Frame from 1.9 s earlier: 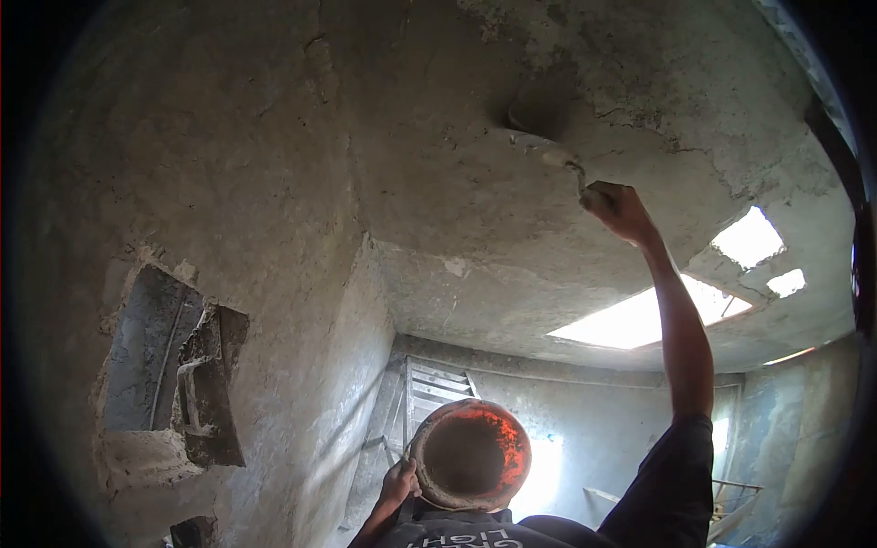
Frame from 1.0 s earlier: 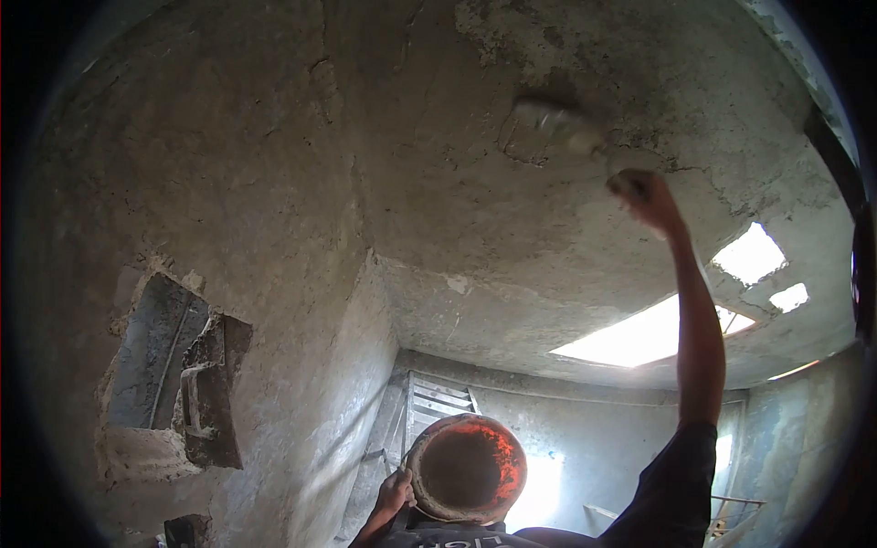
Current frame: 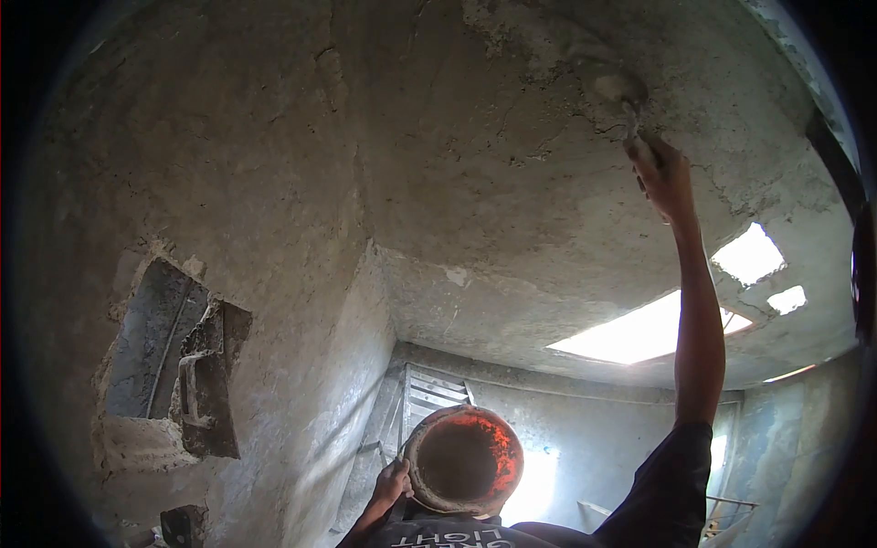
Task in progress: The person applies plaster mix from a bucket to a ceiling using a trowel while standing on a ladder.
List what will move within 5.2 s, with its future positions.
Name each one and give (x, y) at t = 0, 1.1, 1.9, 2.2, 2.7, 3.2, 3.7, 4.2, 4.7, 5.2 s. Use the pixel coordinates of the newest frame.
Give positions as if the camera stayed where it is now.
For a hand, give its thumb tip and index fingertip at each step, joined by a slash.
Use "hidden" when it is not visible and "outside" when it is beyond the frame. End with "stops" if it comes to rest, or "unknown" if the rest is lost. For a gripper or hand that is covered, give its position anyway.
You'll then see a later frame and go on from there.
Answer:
orange plaster bucket: (463, 462) (463, 461) (462, 461) (463, 461) (462, 463) (466, 466) (490, 472) (517, 483) (526, 491) (521, 487)
pointed metal trowel: (623, 99) (580, 117) (560, 102) (667, 49) (663, 75) (531, 435) (514, 482) (535, 489) (526, 494) (492, 496)
left hand: (408, 460)/(405, 471) (408, 459)/(406, 470) (408, 459)/(406, 469) (407, 461)/(403, 471) (407, 461)/(403, 474) (407, 464)/(403, 475) (443, 464)/(438, 468) (482, 476)/(474, 478) (507, 484)/(493, 480) (501, 483)/(492, 487)
right hand: (625, 149)/(628, 152) (613, 165)/(618, 169) (600, 145)/(605, 150) (669, 101)/(665, 105) (667, 120)/(666, 129) (554, 470)/(558, 463) (527, 513)/(543, 502) (544, 502)/(553, 495) (530, 505)/(531, 499) (513, 509)/(511, 498)

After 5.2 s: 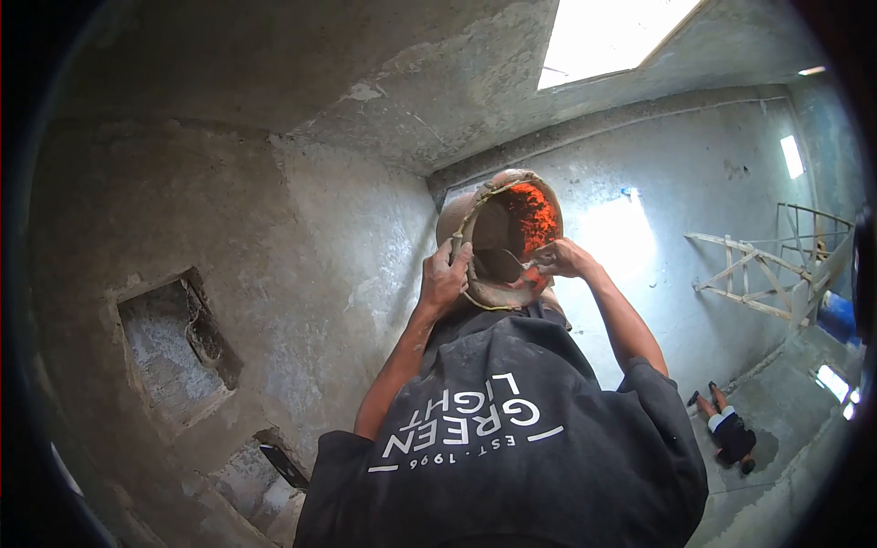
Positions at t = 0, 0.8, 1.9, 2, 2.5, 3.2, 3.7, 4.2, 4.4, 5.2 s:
orange plaster bucket: (503, 240) (475, 236) (427, 266) stops
pointed metal trowel: (511, 266) (516, 235) outside outside outside outside outside outside outside hidden
left hand: (469, 246)/(469, 256) (425, 258)/(428, 273) (374, 301)/(384, 311) (377, 301)/(388, 309) (375, 301)/(382, 315) stops
right hand: (543, 271)/(537, 259) (550, 271)/(548, 253) outside outside outside outside outside outside outside unknown

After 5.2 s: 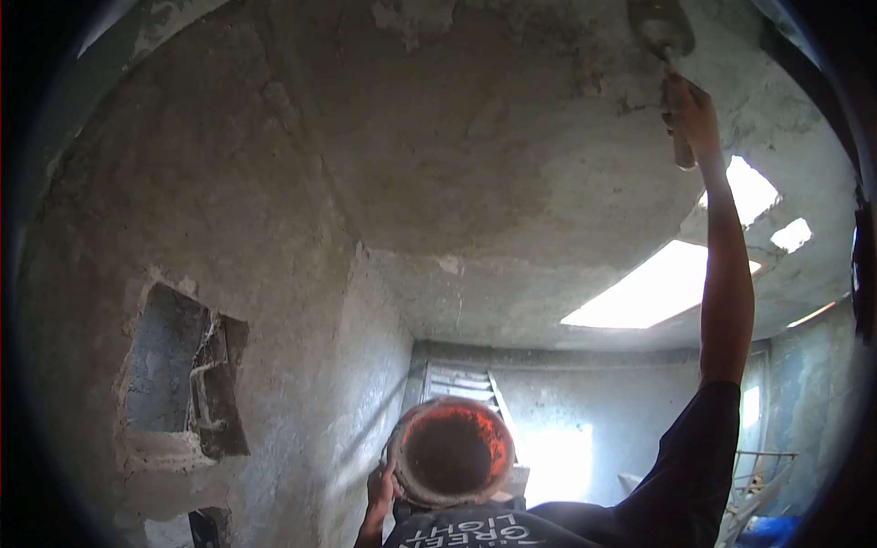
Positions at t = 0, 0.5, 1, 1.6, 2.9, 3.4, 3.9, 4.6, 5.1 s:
orange plaster bucket: (451, 452) (468, 453) (505, 465) (513, 471) (526, 416) (550, 301) (549, 255) (519, 319) (540, 318)
pointed metal trowel: (666, 49) (512, 449) (528, 459) (522, 467) (542, 416) (606, 273) (643, 90) (642, 86) (667, 84)
left hand: (391, 459)/(391, 476) (418, 442)/(415, 455) (484, 440)/(475, 437) (520, 454)/(508, 453) (497, 397)/(486, 411) (518, 285)/(504, 307) (522, 227)/(507, 250) (494, 305)/(483, 323) (501, 315)/(487, 334)
right hand: (662, 82)/(659, 90) (547, 475)/(550, 464) (541, 469)/(545, 456) (531, 474)/(534, 468) (569, 439)/(573, 429) (627, 311)/(631, 301) (687, 135)/(685, 145) (685, 132)/(692, 139) (701, 111)/(714, 120)

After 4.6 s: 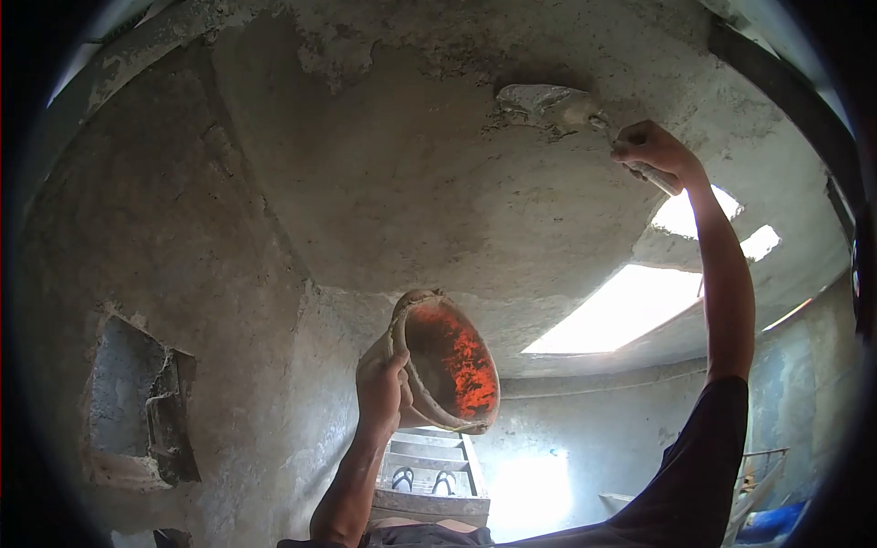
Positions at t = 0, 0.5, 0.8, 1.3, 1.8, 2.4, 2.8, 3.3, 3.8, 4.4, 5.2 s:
orange plaster bucket: (436, 362) (461, 359) (461, 364) (453, 347) (457, 350) (498, 386) (525, 390) (536, 402) (533, 374) (530, 312) (541, 228)
pointed metal trowel: (569, 111) (602, 106) (604, 105) (632, 107) (584, 296) (501, 420) (504, 420) (483, 439) (517, 416) (563, 335) (623, 96)
left hand: (411, 348)/(399, 366) (419, 357)/(405, 376) (418, 364)/(409, 380) (420, 343)/(416, 365) (423, 342)/(417, 368) (465, 366)/(449, 380) (510, 365)/(491, 372) (519, 372)/(499, 378) (497, 360)/(491, 378) (508, 296)/(503, 310) (526, 210)/(526, 218)
right hand: (617, 155)/(627, 161) (639, 129)/(657, 138) (646, 125)/(658, 129) (664, 127)/(667, 122) (618, 332)/(619, 319) (533, 433)/(531, 433) (532, 435)/(533, 429) (514, 446)/(511, 442) (549, 436)/(549, 421) (578, 360)/(581, 346) (654, 124)/(653, 127)

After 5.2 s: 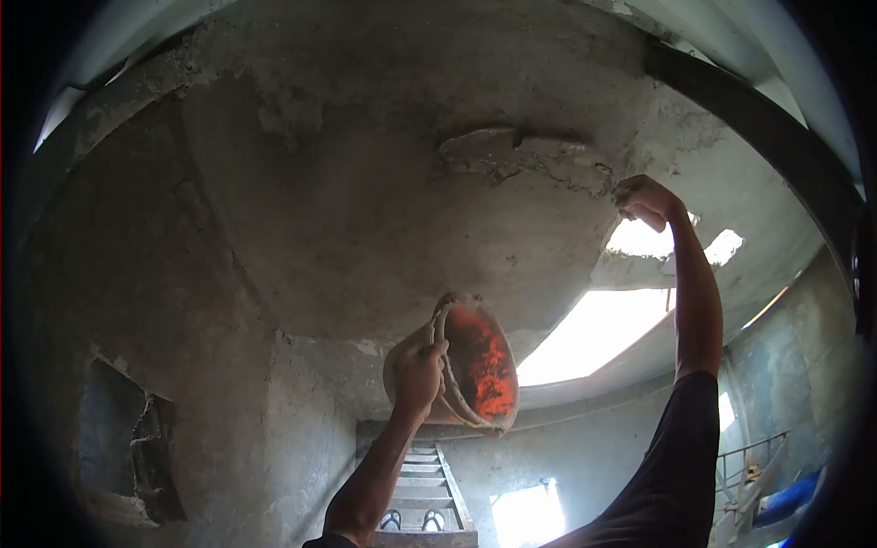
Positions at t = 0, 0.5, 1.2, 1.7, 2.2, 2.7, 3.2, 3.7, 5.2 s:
orange plaster bucket: (460, 363) (463, 376) (444, 410) (435, 439) (434, 446) (425, 449) stops
pointed metal trowel: (581, 167) (581, 149) (638, 196) (539, 373) (525, 300) (525, 284) (529, 281) (520, 277) (486, 436)
left hand: (444, 342)/(443, 352) (441, 358)/(437, 370) (416, 395)/(417, 406) (395, 433)/(393, 451) (383, 450)/(381, 464) (376, 457)/(371, 472) (377, 456)/(372, 470) (374, 457)/(372, 468) (385, 452)/(383, 470)
right hand: (619, 202)/(618, 205) (622, 175)/(636, 183) (680, 231)/(668, 208) (535, 407)/(535, 404) (500, 305)/(495, 309) (502, 295)/(498, 298) (503, 297)/(500, 300) (494, 290)/(492, 294) (503, 472)/(498, 469)

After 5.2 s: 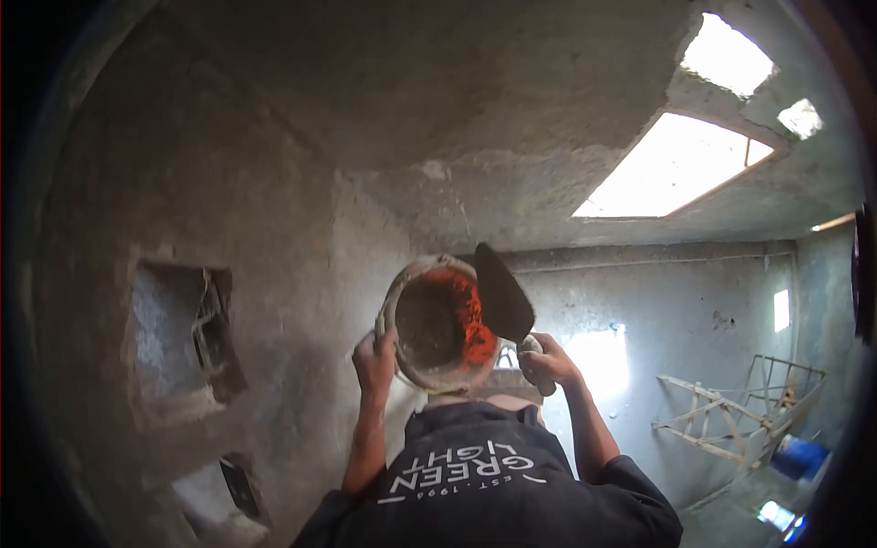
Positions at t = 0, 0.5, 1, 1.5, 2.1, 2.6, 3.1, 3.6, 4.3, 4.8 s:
orange plaster bucket: (440, 325) (444, 347) (451, 362) (469, 366) (495, 335) (526, 222) (531, 92) (507, 89) (536, 143) (535, 182)
pointed metal trowel: (510, 307) (497, 356) (499, 346) (477, 357) (511, 345) (590, 243) outside hidden hidden outside
left hand: (390, 329)/(390, 349) (402, 344)/(397, 361) (416, 346)/(404, 358) (455, 336)/(439, 342) (450, 311)/(444, 333) (512, 193)/(506, 210) (514, 27)/(512, 43) (484, 40)/(483, 54) (496, 101)/(490, 122) (489, 148)/(486, 161)
right hand: (524, 355)/(520, 349) (533, 387)/(535, 374) (524, 350)/(529, 337) (502, 365)/(498, 359) (544, 367)/(545, 350) (611, 280)/(620, 268) (685, 41)/(683, 38) unknown

